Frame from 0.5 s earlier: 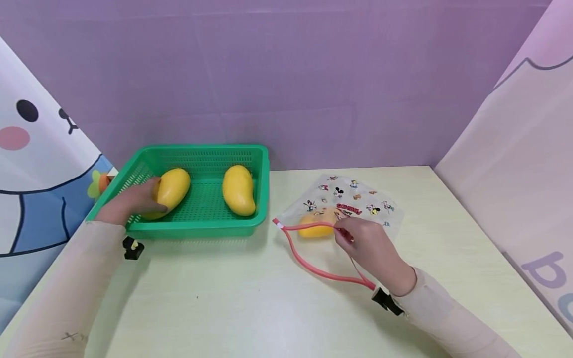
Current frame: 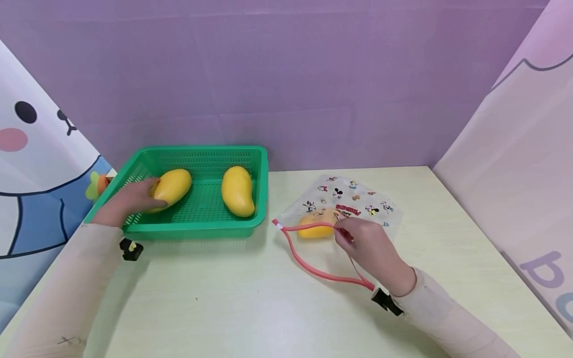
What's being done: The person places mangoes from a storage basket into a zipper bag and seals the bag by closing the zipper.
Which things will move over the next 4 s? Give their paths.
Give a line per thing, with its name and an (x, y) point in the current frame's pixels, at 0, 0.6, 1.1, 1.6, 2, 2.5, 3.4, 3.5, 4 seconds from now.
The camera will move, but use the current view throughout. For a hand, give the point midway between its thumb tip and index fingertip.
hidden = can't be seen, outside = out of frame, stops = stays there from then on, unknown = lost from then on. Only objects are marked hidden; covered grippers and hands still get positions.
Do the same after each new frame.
yellow mango: (169, 190) (170, 186) (171, 186) (173, 182) (176, 173) (184, 168) (199, 167) (202, 167) (214, 167)
left hand: (161, 191) (162, 196) (161, 197) (162, 192) (166, 183) (171, 175) (187, 175) (189, 175) (200, 175)

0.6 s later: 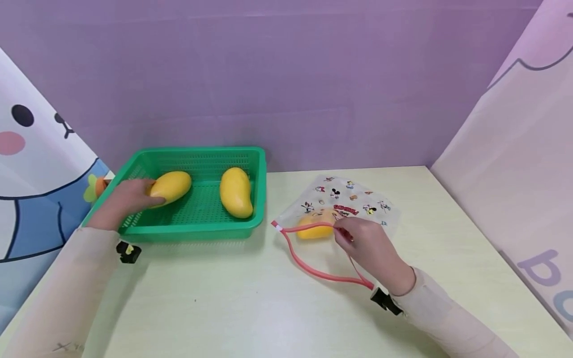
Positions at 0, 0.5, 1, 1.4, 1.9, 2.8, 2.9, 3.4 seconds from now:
yellow mango: (168, 188) (169, 188) (172, 184) (174, 175) (182, 170) (197, 169) (200, 169) (212, 169)
left hand: (160, 198) (159, 199) (161, 194) (164, 185) (169, 177) (185, 177) (188, 177) (198, 177)

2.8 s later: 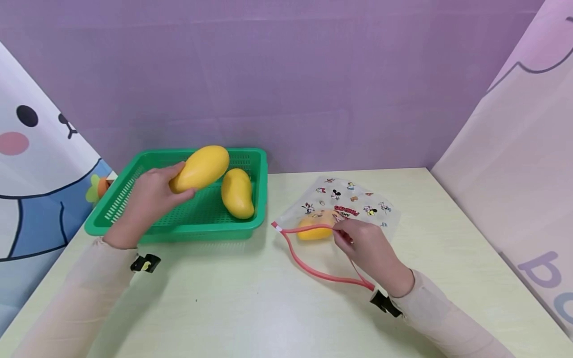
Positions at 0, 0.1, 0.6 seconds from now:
yellow mango: (200, 169) (202, 169) (214, 169)
left hand: (188, 177) (190, 177) (200, 177)

